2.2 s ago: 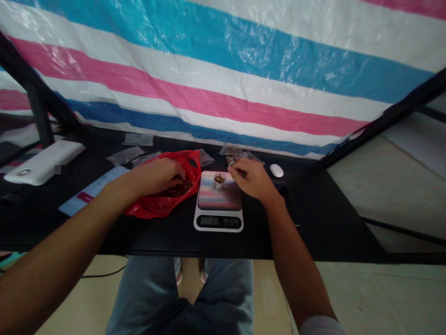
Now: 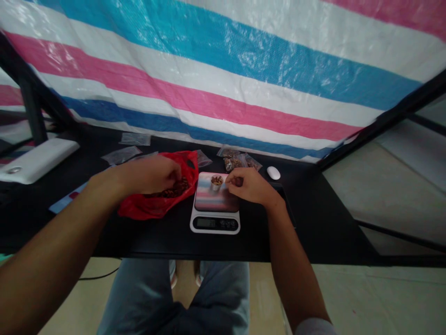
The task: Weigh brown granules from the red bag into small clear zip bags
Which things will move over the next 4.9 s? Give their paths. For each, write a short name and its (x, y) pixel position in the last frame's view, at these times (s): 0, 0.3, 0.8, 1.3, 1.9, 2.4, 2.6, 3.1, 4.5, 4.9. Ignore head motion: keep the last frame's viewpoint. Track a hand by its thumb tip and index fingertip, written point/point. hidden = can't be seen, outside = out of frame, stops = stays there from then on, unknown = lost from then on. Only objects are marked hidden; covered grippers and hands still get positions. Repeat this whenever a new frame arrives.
left hand: (171, 182)/(174, 187) (167, 188)/(173, 190) (168, 184)/(173, 187) (200, 172)/(205, 176) (215, 179)/(221, 183) (215, 180)/(219, 180) (211, 173)/(215, 176) (190, 192)/(193, 198) (201, 180)/(204, 178) (190, 183)/(189, 183)
right hand: (229, 186)/(225, 188) (222, 176)/(217, 180) (225, 171)/(223, 177) (227, 170)/(225, 177) (227, 177)/(223, 180) (230, 191)/(232, 191) (231, 194)/(231, 196) (226, 178)/(223, 178) (222, 179)/(219, 182) (219, 179)/(217, 181)

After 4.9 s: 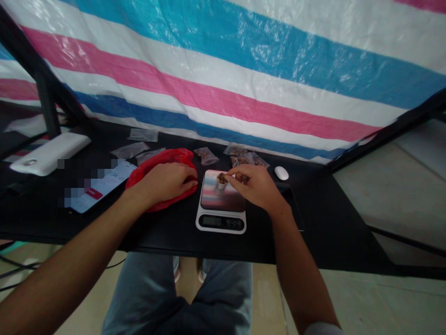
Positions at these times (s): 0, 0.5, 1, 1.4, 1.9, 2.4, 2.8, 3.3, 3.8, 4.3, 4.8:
small clear zip bag: (206, 156) (206, 156) (206, 156) (206, 156) (208, 158) (210, 159) (207, 142) (203, 175) (206, 180) (207, 182) (209, 180)
left hand: (197, 180)/(195, 181) (200, 180)/(199, 182) (215, 175)/(214, 176) (221, 177)/(221, 177) (214, 158)/(222, 155) (203, 165)/(212, 161) (213, 146)/(205, 139) (209, 184)/(205, 171) (213, 193)/(208, 178) (217, 193)/(208, 181) (226, 195)/(220, 177)
right hand: (226, 177)/(224, 180) (228, 175)/(225, 178) (229, 175)/(224, 178) (230, 174)/(226, 178) (234, 172)/(230, 176) (234, 172)/(231, 176) (237, 179)/(229, 166) (224, 188)/(222, 176) (223, 186)/(220, 175) (221, 189)/(215, 176) (219, 184)/(214, 163)

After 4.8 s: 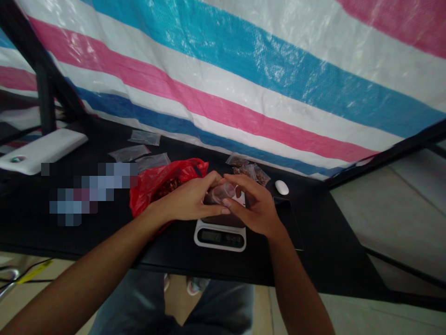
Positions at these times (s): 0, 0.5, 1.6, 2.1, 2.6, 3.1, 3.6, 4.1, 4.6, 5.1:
small clear zip bag: (215, 195) (215, 190) (223, 189) (224, 186) (224, 193) (223, 202) (247, 165) (228, 174) stops
small clear zip bag: (153, 162) (153, 162) (153, 162) (153, 162) (153, 162) (153, 162) (160, 157) (164, 154) (206, 157) (207, 165)
left hand: (230, 211)/(224, 191) (231, 203)/(222, 188) (225, 177)/(223, 180) (222, 175)/(222, 178) (228, 187)/(228, 189) (229, 194)/(229, 196) (181, 145)/(187, 140) (170, 160)/(174, 155) (204, 164)/(220, 152) (172, 171)/(151, 164)
right hand: (225, 200)/(221, 178) (230, 193)/(233, 179) (240, 180)/(238, 185) (238, 183)/(237, 186) (234, 189)/(232, 192) (229, 194)/(228, 198) (260, 166)/(256, 160) (242, 174)/(237, 176) (234, 181)/(225, 170) (238, 177)/(227, 173)

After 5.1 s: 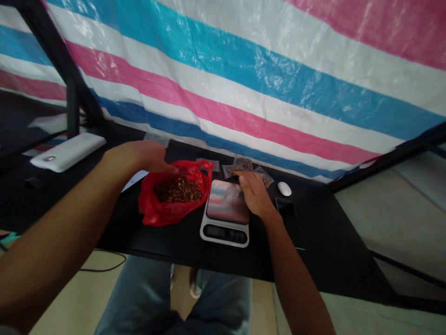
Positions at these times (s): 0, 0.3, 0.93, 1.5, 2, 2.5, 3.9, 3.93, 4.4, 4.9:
left hand: (180, 171)/(161, 165) (158, 182)/(154, 178) (168, 171)/(170, 147) (184, 195)/(191, 190) (181, 189)/(185, 190) (182, 188)/(185, 192) (231, 190)/(235, 196) (231, 189)/(236, 196) (221, 183)/(223, 190) (215, 189)/(218, 193)

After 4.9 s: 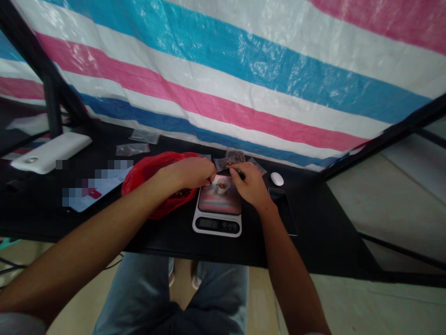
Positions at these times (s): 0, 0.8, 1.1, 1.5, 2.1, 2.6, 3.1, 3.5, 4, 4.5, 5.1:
left hand: (206, 182)/(210, 186) (213, 183)/(216, 188) (211, 180)/(211, 186) (210, 177)/(211, 181) (208, 181)/(210, 186) (208, 180)/(209, 185) (219, 179)/(222, 182) (216, 173)/(219, 179) (177, 193)/(185, 192) (179, 190)/(186, 194) (177, 183)/(184, 187)

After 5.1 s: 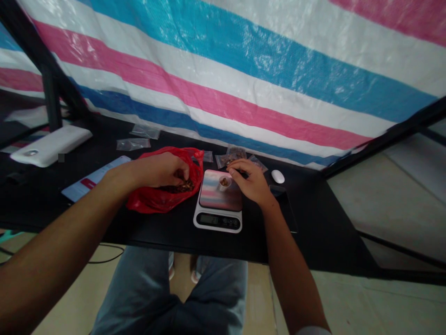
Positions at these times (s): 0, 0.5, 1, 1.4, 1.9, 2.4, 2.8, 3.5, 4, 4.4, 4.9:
red plastic bag of granules: (165, 182) (165, 182) (165, 182) (166, 177) (175, 178) (170, 174) stops
left hand: (178, 179)/(185, 182) (222, 177)/(226, 184) (217, 176)/(215, 180) (196, 192)/(189, 193) (181, 179)/(193, 180) (180, 175)/(184, 173) (176, 172)/(178, 174) (179, 172)/(188, 167) (177, 167)/(184, 166) (199, 170)/(205, 168) (223, 182)/(231, 184)
right hand: (230, 169)/(227, 174) (234, 165)/(231, 172) (235, 165)/(231, 161) (234, 166)/(228, 164) (233, 167)/(228, 166) (232, 168)/(226, 167) (231, 168)/(226, 169) (231, 169)/(226, 172) stops

